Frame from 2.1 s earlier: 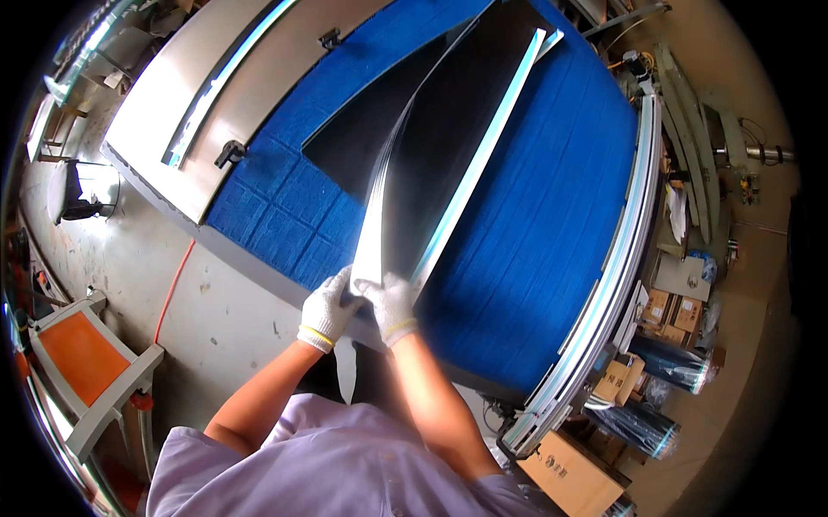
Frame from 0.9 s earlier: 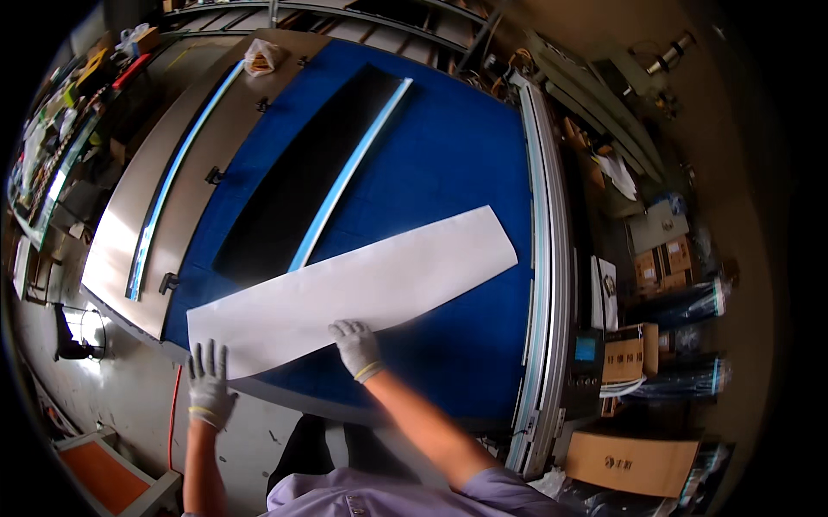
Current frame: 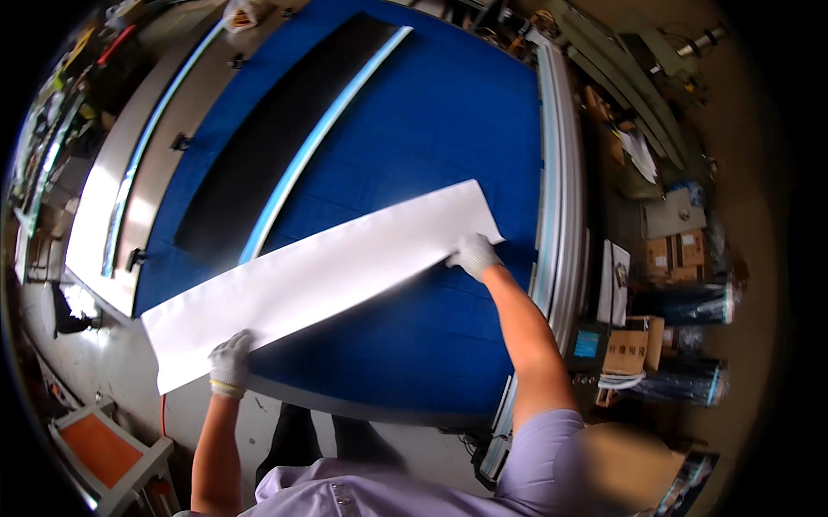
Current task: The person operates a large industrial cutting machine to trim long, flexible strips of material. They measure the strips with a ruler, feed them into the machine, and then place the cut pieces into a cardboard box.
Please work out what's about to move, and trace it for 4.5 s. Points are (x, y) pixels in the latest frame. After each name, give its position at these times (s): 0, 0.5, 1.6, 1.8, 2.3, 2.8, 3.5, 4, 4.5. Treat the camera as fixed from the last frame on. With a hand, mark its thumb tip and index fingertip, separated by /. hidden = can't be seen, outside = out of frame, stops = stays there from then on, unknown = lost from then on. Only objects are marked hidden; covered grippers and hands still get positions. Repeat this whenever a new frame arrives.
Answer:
long black sheet with white backing: (323, 274) (274, 291) (312, 288) (319, 283) (328, 282) (327, 273) (278, 292) (258, 309) (262, 306)
left hand: (245, 348)/(249, 338) (251, 346)/(249, 339) (241, 334)/(243, 335) (232, 314)/(238, 314) (222, 327)/(220, 325) (212, 290)/(207, 285) (192, 326)/(186, 324) (191, 350)/(187, 347) (165, 331)/(164, 331)
right hand: (454, 261)/(456, 259) (326, 322)/(322, 321) (387, 304)/(387, 300) (385, 291)/(387, 281) (510, 260)/(509, 254) (479, 239)/(492, 236) (387, 279)/(389, 229) (338, 331)/(331, 326) (343, 338)/(338, 326)

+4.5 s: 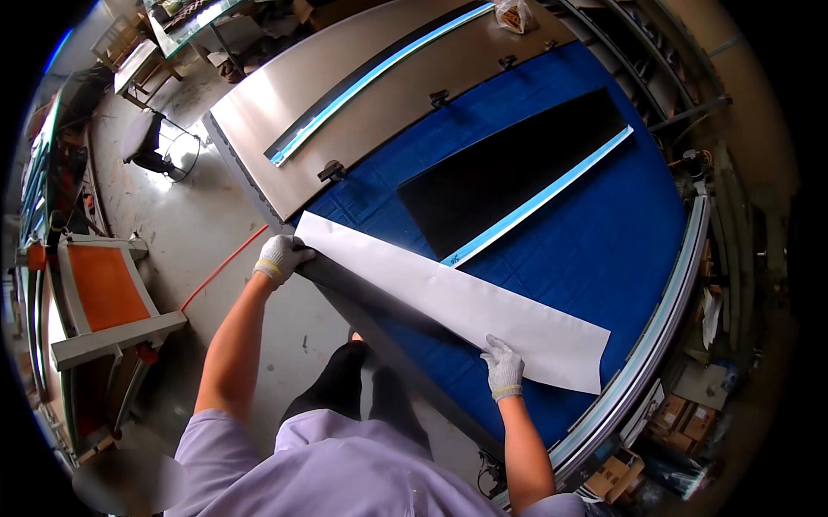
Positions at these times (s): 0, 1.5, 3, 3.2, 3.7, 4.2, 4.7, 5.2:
long black sheet with white backing: (440, 295) (449, 316) (465, 328) (462, 329) (572, 269) (589, 292) (594, 329) (601, 364)
left hand: (311, 253)/(305, 251) (316, 321)/(326, 303) (278, 286)/(283, 280) (279, 296)/(286, 287) (381, 329)/(382, 330) (480, 357)/(481, 352) (487, 385)/(497, 368) (511, 406)/(525, 388)
right hand: (486, 356)/(487, 344) (478, 370)/(480, 360) (515, 379)/(515, 378) (514, 379)/(516, 375) (653, 332)/(675, 333) (521, 381)/(515, 381) (526, 420)/(522, 418) (521, 461)/(524, 459)

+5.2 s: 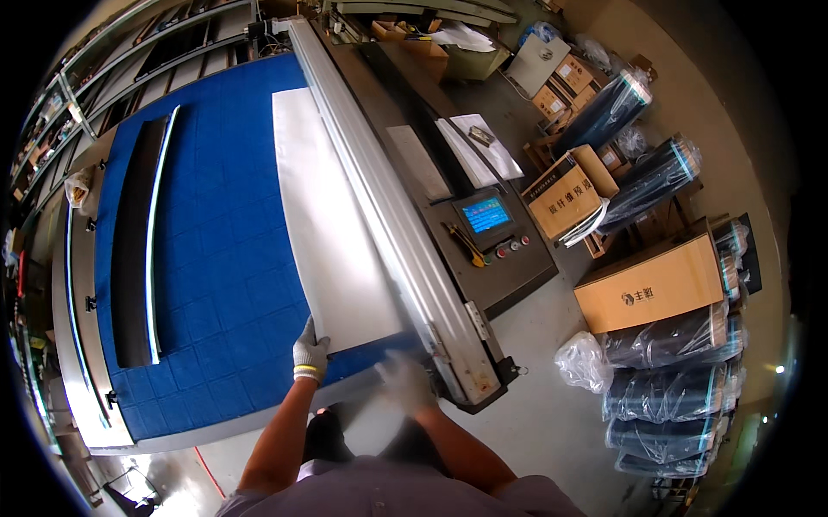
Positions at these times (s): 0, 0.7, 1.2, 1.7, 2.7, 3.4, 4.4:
left hand: (326, 343)/(315, 319) (368, 345)/(353, 323) (366, 344)/(348, 330) (367, 344)/(349, 329) (325, 358)/(317, 350) (323, 369)/(318, 362) (374, 353)/(352, 305)
right hand: (384, 360)/(396, 350) (453, 317)/(441, 297) (452, 319)/(438, 305) (454, 315)/(443, 301) (451, 311)/(444, 304) (449, 311)/(442, 304) (456, 317)/(444, 305)

